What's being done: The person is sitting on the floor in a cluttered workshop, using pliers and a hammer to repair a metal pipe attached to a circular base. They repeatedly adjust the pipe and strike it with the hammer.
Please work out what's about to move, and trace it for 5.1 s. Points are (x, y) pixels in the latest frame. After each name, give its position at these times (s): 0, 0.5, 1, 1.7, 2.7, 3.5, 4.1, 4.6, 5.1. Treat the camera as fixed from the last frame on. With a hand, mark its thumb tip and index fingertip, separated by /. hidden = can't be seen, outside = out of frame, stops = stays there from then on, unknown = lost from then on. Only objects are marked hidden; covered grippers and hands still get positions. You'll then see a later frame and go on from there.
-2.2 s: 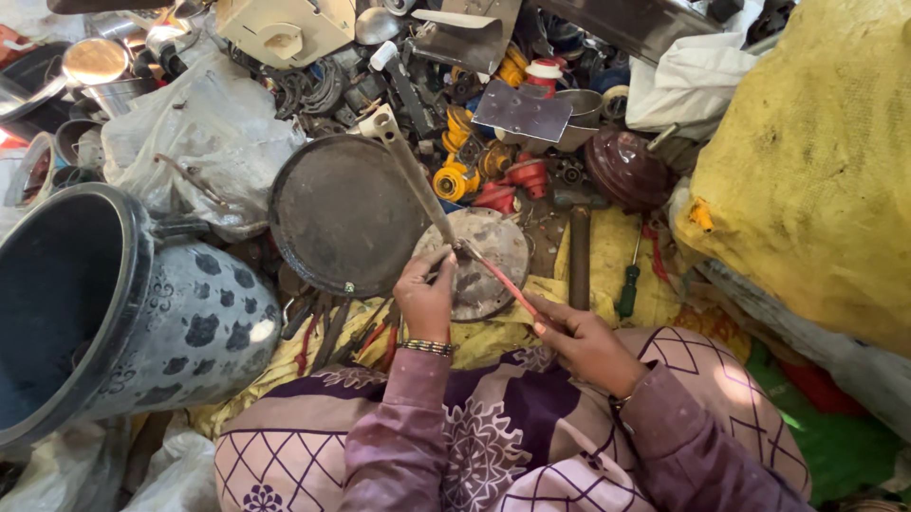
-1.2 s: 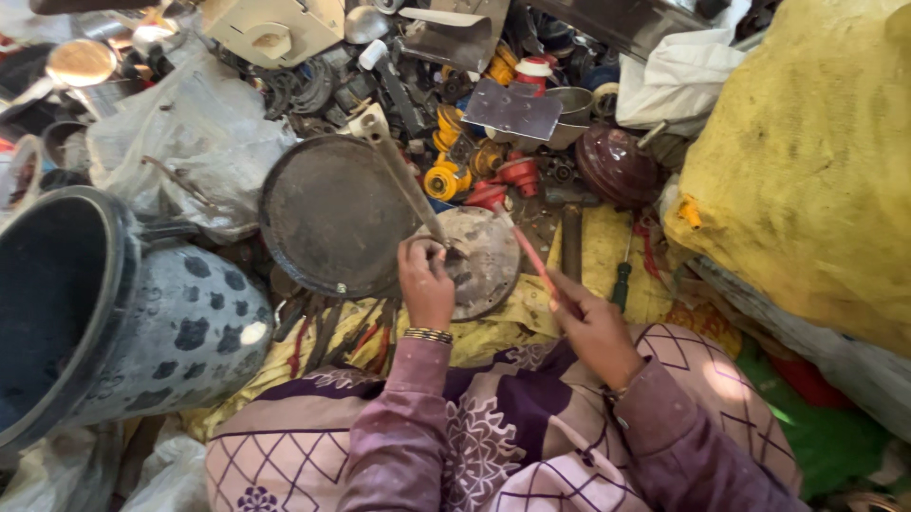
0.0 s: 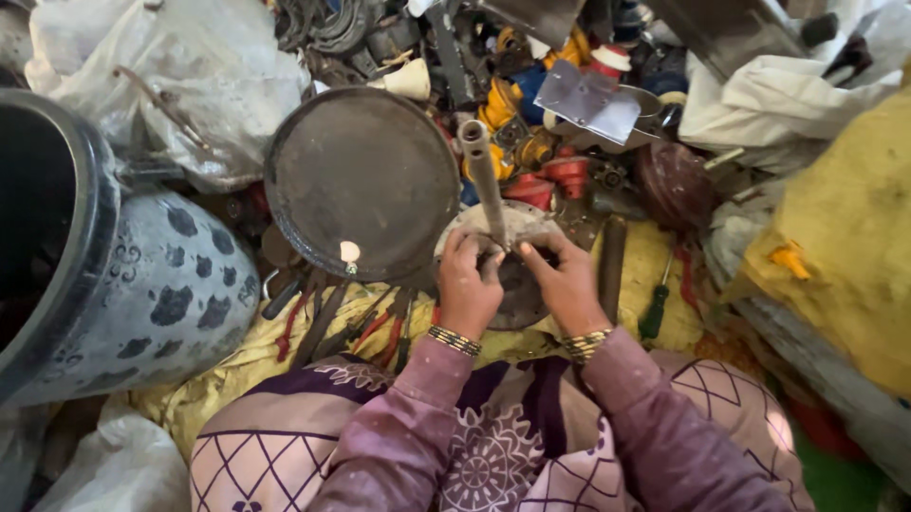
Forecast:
long metal pipe with a side hole: (487, 188) (488, 192) (520, 181) (535, 186) (535, 191) (551, 185) (559, 184) stops
thin tool with a worn red handle: (595, 323) (594, 348) stops
pliers with bright red-orange handles: (436, 313) (436, 313) (436, 313) hidden (630, 369) (539, 343) (540, 348) (532, 331) (527, 326)
left hand: (497, 256)/(491, 249) (498, 262)/(494, 252) (503, 261)/(496, 252) (514, 264)/(506, 258) (521, 267)/(511, 263) (525, 267)/(515, 264) (530, 266)/(521, 260) stops
right hand: (524, 248)/(522, 245) (669, 255)/(666, 260) (458, 376)/(446, 363) (491, 360)/(478, 354) (650, 372)/(629, 383) (617, 347)/(585, 366) (602, 324)/(589, 351) (588, 305)/(585, 333) (583, 299)/(585, 330)

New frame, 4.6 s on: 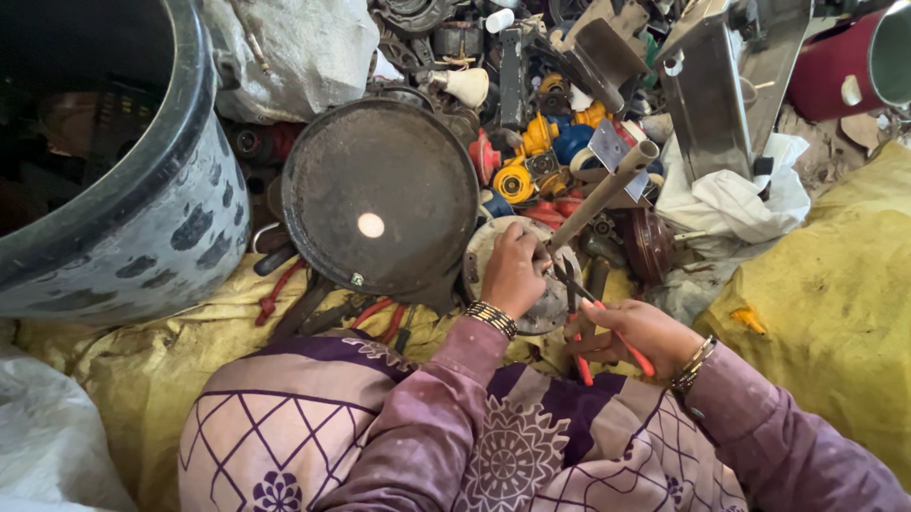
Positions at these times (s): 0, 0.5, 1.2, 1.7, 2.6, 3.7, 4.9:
pliers with bright red-orange handles: (584, 310) (575, 306) (568, 308) (566, 307) (575, 310) (586, 309) (585, 340)
right hand: (588, 306)/(573, 329) (582, 300)/(570, 328) (584, 308)/(566, 324) (587, 313)/(576, 327) (573, 314)/(553, 326) (611, 361)/(593, 332) (587, 353)/(565, 335)

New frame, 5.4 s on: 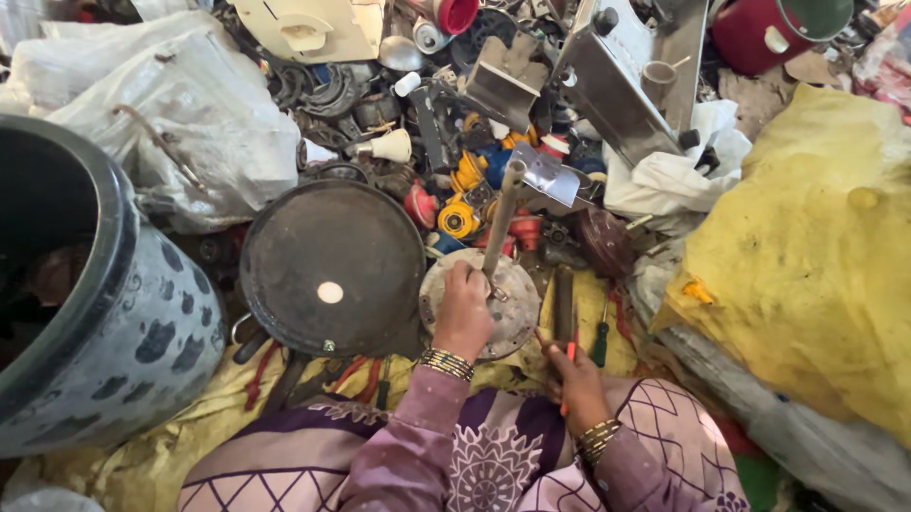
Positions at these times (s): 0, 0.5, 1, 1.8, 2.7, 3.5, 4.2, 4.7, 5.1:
long metal pipe with a side hole: (503, 220) (482, 233) (484, 228) (499, 227) (504, 227) (485, 218) (476, 221) (462, 229) (467, 215)
pliers with bright red-orange handles: (564, 356) (510, 369) (526, 369) stops
left hand: (482, 295)/(483, 282) (489, 296)/(483, 288) (494, 294)/(479, 283) (483, 301)/(474, 299) (438, 287)/(435, 286) (475, 277)/(469, 265) (476, 270)/(473, 258) (484, 264)/(481, 256) (480, 255)/(474, 253)
right hand: (556, 351)/(548, 350) (527, 320)/(547, 334) (463, 199)/(472, 226) (477, 211)/(487, 231) (476, 217)/(492, 241) (513, 290)/(519, 283) (489, 277)/(497, 270) (485, 281)/(491, 268) (478, 289)/(490, 271)

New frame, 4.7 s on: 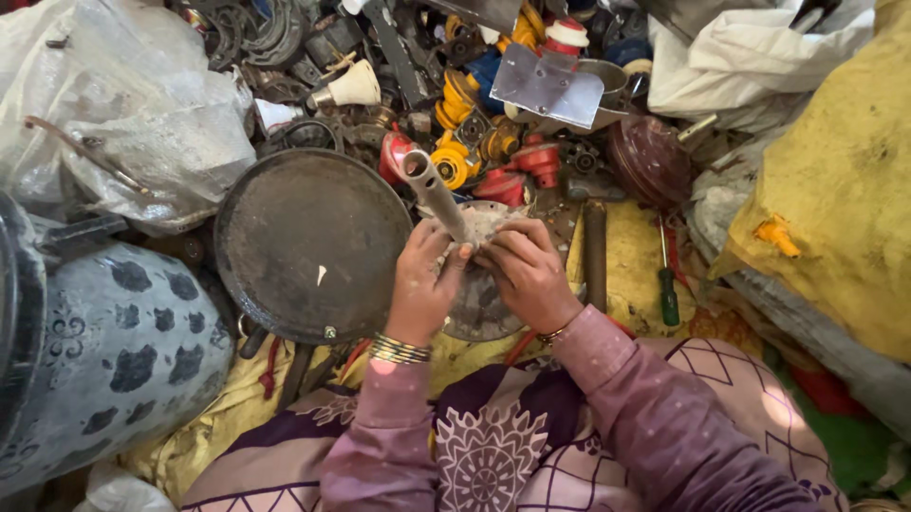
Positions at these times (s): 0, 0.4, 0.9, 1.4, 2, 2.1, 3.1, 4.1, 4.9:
long metal pipe with a side hole: (438, 202) (444, 180) (447, 174) (454, 173) (461, 172) (456, 172) (456, 171) (465, 167) (476, 167)

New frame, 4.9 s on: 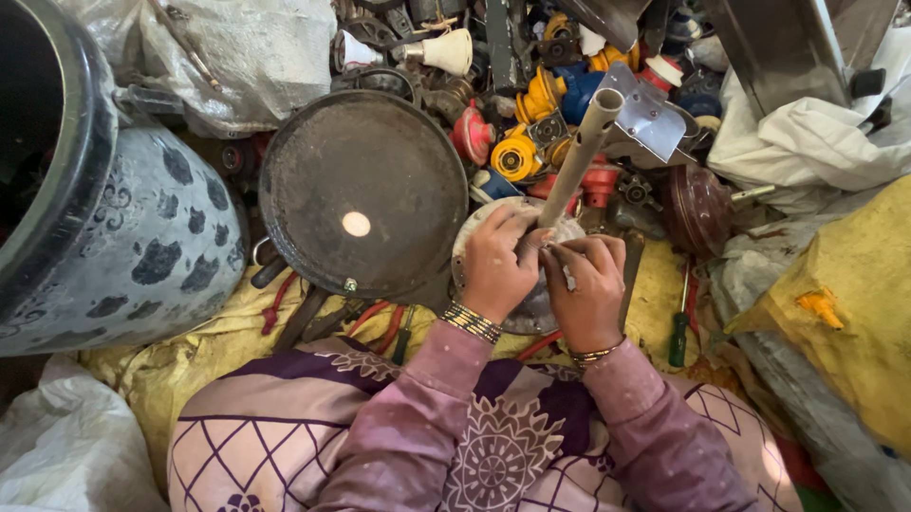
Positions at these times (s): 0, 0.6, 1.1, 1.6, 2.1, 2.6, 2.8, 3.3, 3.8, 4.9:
long metal pipe with a side hole: (575, 165) (583, 165) (604, 173) (606, 173) (604, 172) (602, 185) (595, 182) (577, 165) (551, 143) (570, 130)
left hand: (546, 229)/(539, 215) (546, 233)/(542, 218) (547, 240)/(545, 228) (542, 243)/(535, 231) (538, 245)/(533, 234) (546, 245)/(546, 227) (556, 246)/(550, 230) (536, 271)/(551, 250) (552, 242)/(563, 228) (584, 248)/(598, 227)
right hand: (546, 254)/(550, 246) (557, 263)/(560, 236) (566, 255)/(564, 245) (572, 258)/(575, 251) (562, 262)/(578, 250) (573, 250)/(577, 240) (569, 252)/(575, 248) (606, 297)/(629, 280) (578, 262)/(582, 253) (598, 251)/(595, 248)

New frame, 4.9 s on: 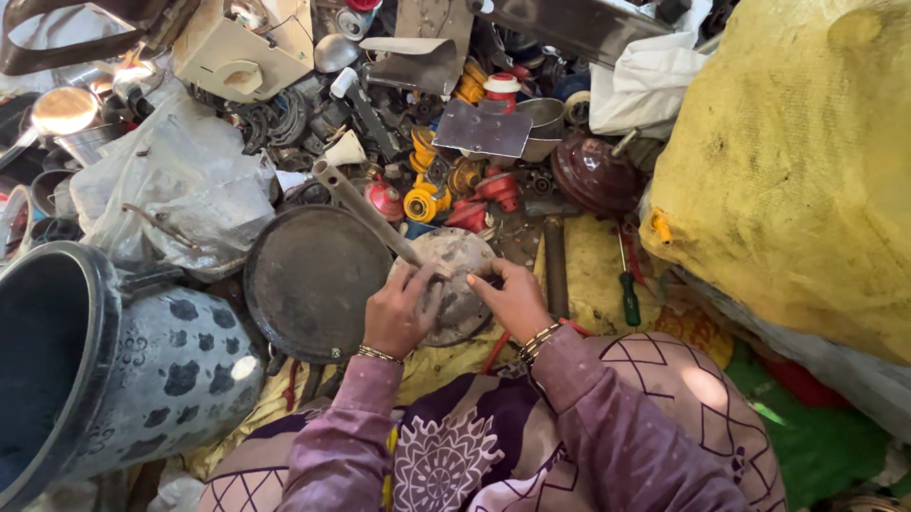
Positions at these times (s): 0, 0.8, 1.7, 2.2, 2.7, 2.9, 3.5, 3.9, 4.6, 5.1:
left hand: (435, 286)/(432, 267) (414, 289)/(427, 263) (420, 282)/(416, 271) (417, 285)/(420, 266) (419, 285)/(423, 265) (434, 281)/(416, 269) (419, 289)/(422, 268) (417, 289)/(423, 269) (422, 285)/(415, 265) (419, 282)/(416, 266)

